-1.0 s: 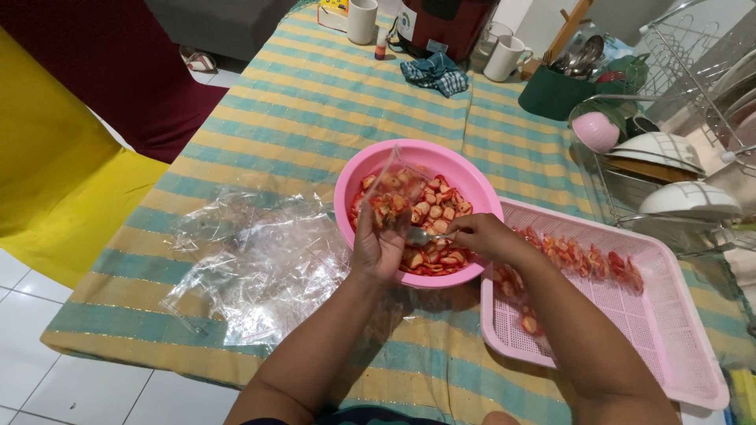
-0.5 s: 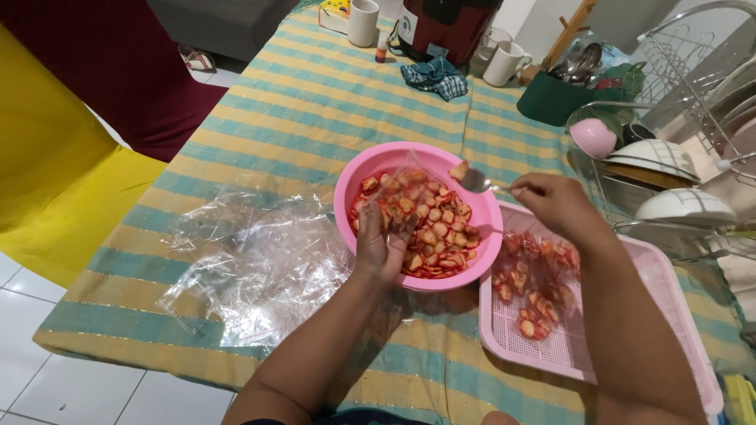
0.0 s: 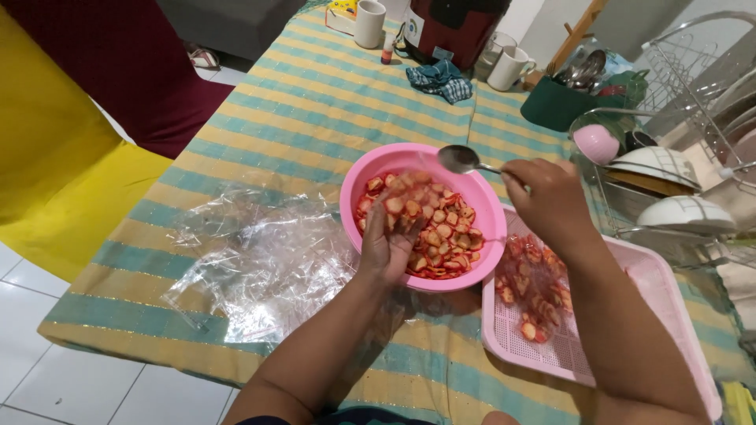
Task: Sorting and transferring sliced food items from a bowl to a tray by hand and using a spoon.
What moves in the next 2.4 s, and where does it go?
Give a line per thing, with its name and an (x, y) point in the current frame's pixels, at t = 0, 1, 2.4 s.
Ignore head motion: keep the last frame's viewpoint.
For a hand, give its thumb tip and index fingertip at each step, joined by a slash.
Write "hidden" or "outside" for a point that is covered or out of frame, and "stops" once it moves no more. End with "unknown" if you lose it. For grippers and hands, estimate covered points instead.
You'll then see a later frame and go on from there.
clear plastic bag of food slices: (408, 202) (417, 209) (426, 213)
metal spoon: (471, 163) (456, 207) hidden
left hand: (379, 198)/(385, 194) (407, 209)/(398, 198) (426, 219)/(410, 198)
right hand: (508, 174)/(499, 171) (441, 213)/(435, 207) (429, 227)/(435, 216)

